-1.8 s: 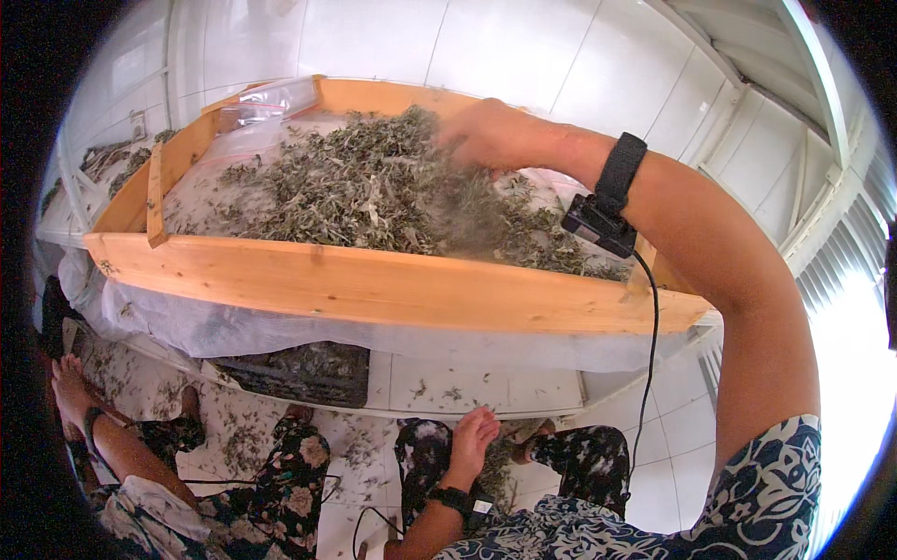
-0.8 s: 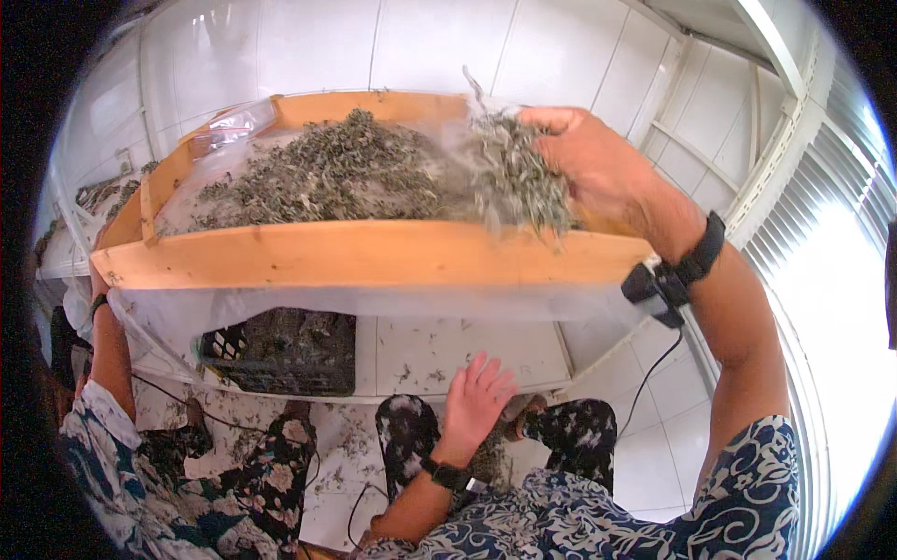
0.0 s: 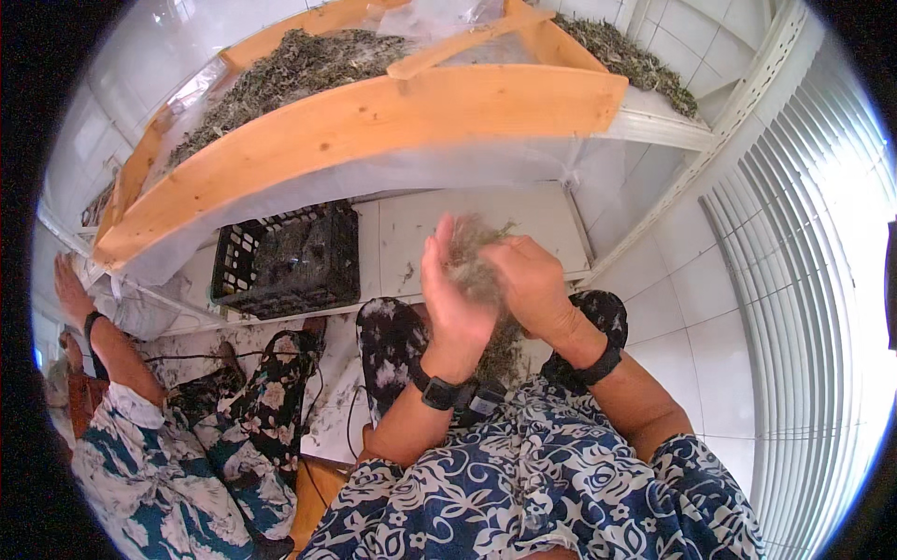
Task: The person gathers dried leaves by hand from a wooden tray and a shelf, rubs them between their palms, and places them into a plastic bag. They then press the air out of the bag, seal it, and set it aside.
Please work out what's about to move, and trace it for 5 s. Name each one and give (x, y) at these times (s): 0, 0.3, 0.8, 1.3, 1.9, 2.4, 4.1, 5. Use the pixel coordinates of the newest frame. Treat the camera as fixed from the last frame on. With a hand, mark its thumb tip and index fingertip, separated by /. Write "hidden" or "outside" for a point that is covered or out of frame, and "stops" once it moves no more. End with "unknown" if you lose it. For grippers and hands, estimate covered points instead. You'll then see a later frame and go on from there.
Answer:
bunch of dried grey-green leaves: (472, 259) (468, 270) hidden hidden hidden hidden (461, 317) (454, 317)
left hand: (428, 236)/(455, 212) (463, 251)/(484, 250) (431, 260)/(457, 245) (474, 259)/(512, 237) (467, 260)/(496, 242) (474, 262)/(505, 246) (372, 244)/(388, 248) (453, 283)/(462, 304)
right hand: (493, 264)/(490, 251) (485, 298)/(477, 287) (458, 332)/(450, 278) (472, 342)/(463, 293) (452, 340)/(449, 270) (442, 349)/(443, 281) (293, 502)/(253, 470) (352, 50)/(350, 48)

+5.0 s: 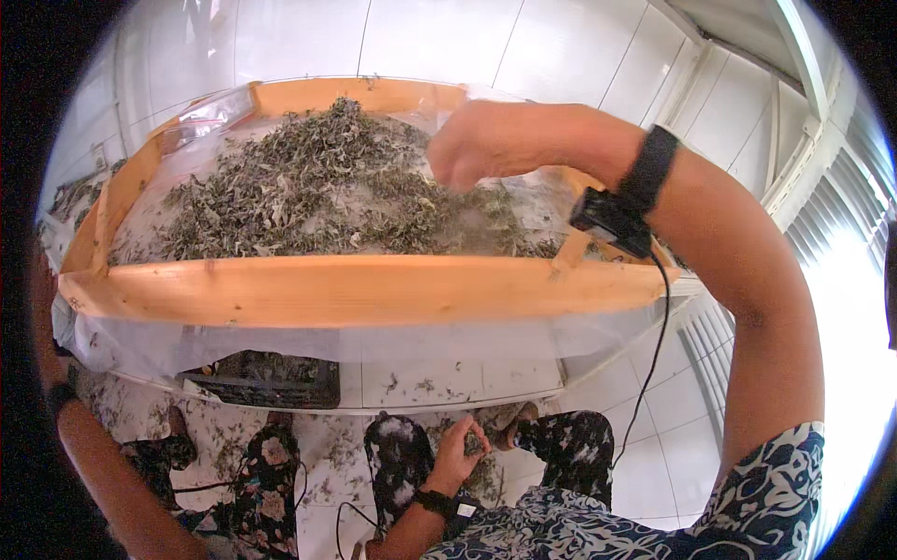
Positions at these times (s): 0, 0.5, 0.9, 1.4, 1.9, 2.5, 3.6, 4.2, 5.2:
bunch of dried grey-green leaves: (472, 444) (470, 444) (472, 444) (472, 442) (472, 445) (509, 419) hidden hidden hidden
small pinch of dried leaves: hidden hidden hidden (426, 191) (487, 151) hidden hidden hidden hidden
left hand: (473, 413)/(478, 431) (477, 419)/(479, 432) (473, 416)/(480, 431) (475, 413)/(480, 430) (482, 420)/(481, 436) (488, 381)/(506, 377) (524, 391)/(537, 368) (510, 405)/(519, 380) (530, 514)/(510, 440)
right hand: (465, 181)/(454, 173) (460, 199)/(444, 188) (440, 176)/(437, 175) (428, 178)/(421, 178) (494, 145)/(482, 146) (537, 409)/(532, 398) (533, 441)/(527, 402) (527, 458)/(523, 417) outside/(498, 528)

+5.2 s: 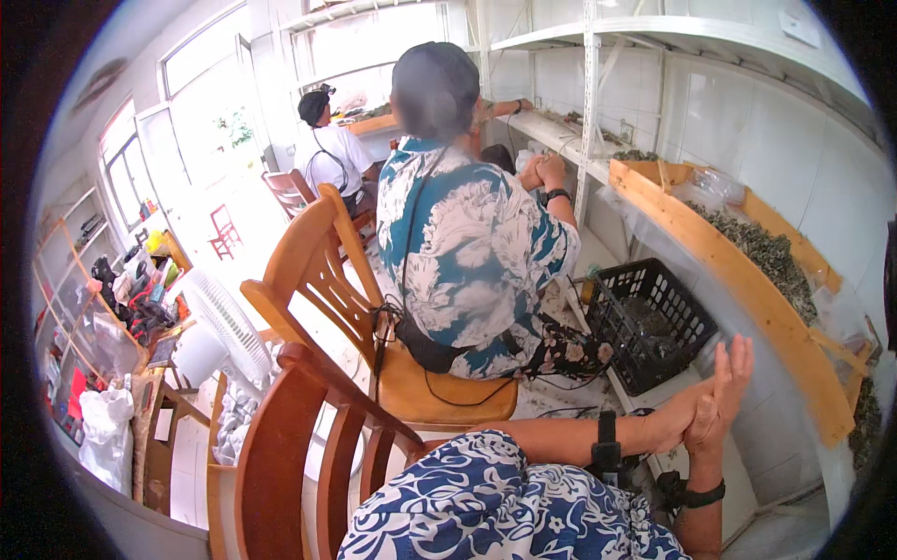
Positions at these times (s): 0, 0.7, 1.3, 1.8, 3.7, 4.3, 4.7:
bunch of dried grey-green leaves: hidden hidden hidden hidden (688, 412) (687, 448) (783, 489)
left hand: (717, 385)/(738, 367) (733, 412)/(752, 406) (733, 415)/(750, 420) (728, 446)/(744, 442) (702, 381)/(718, 389) (711, 423)/(721, 439) (702, 437)/(708, 458)
right hand: (705, 396)/(722, 342) (699, 436)/(736, 371) (711, 427)/(739, 375) (718, 436)/(745, 388) (729, 406)/(749, 380) (685, 455)/(704, 435) (777, 489)/(795, 473)

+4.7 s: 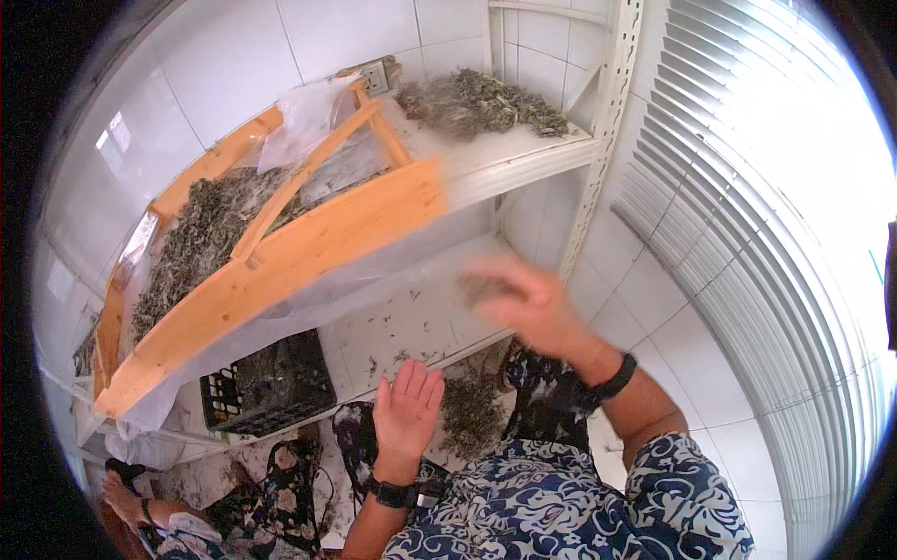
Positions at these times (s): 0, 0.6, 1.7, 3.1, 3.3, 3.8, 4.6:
bunch of dried grey-green leaves: (484, 291) (521, 125) hidden hidden hidden hidden hidden
bunch of dried grey-green leaves: hidden hidden hidden hidden (205, 258) (194, 231) (195, 163)
left hand: (379, 375)/(409, 358) (383, 379)/(409, 367) (399, 379)/(411, 382) (410, 375)/(422, 378) (413, 374)/(425, 376) (415, 372)/(426, 375) (401, 369)/(422, 362)
right hand: (480, 304)/(466, 265) (531, 135)/(520, 105) (200, 194)/(194, 184) (205, 235)/(199, 226) (205, 264)/(196, 254) (187, 224)/(188, 219) (187, 153)/(188, 152)

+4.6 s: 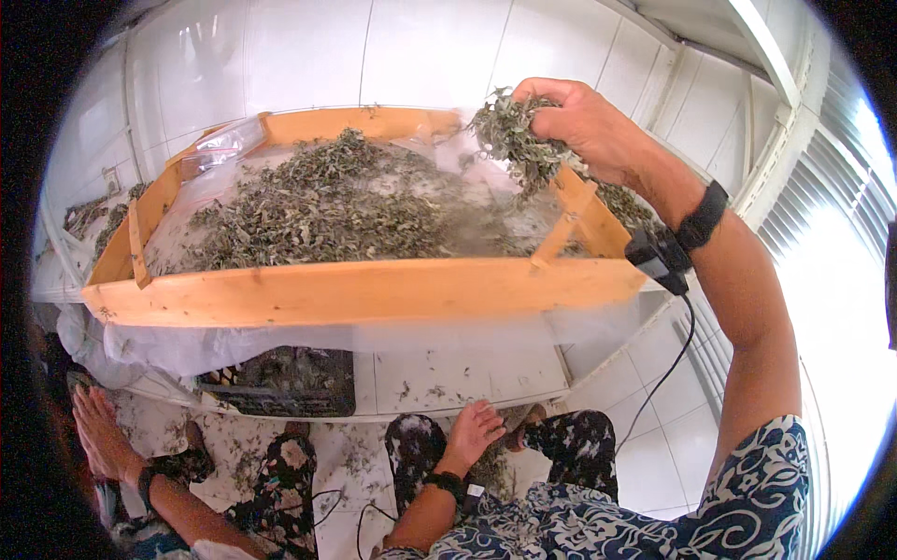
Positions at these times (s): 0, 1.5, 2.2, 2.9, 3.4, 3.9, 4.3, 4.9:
bunch of dried grey-green leaves: (516, 137) (511, 389) hidden hidden hidden hidden hidden hidden
left hand: (471, 400)/(488, 399) (502, 383)/(510, 370) (514, 358)/(534, 348) (536, 366)/(547, 358) (566, 374)/(572, 368) (541, 381)/(549, 376) (514, 383)/(524, 377) (519, 428)/(515, 407)
right hand: (526, 124)/(505, 118) (516, 404)/(519, 378) (505, 385)/(511, 359) (497, 398)/(507, 359) (532, 382)/(542, 344) (523, 399)/(526, 358) (497, 417)/(493, 385) (489, 429)/(488, 393)

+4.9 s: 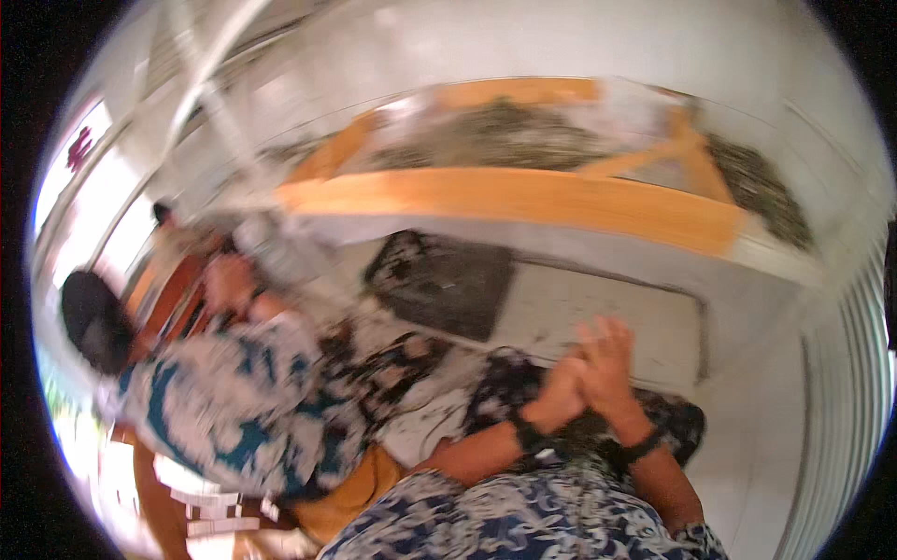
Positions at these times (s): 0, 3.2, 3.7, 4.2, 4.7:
left hand: (598, 376)/(604, 355) (613, 354)/(623, 360) (590, 299)/(610, 300) (588, 331)/(603, 317) (570, 310)/(602, 300)

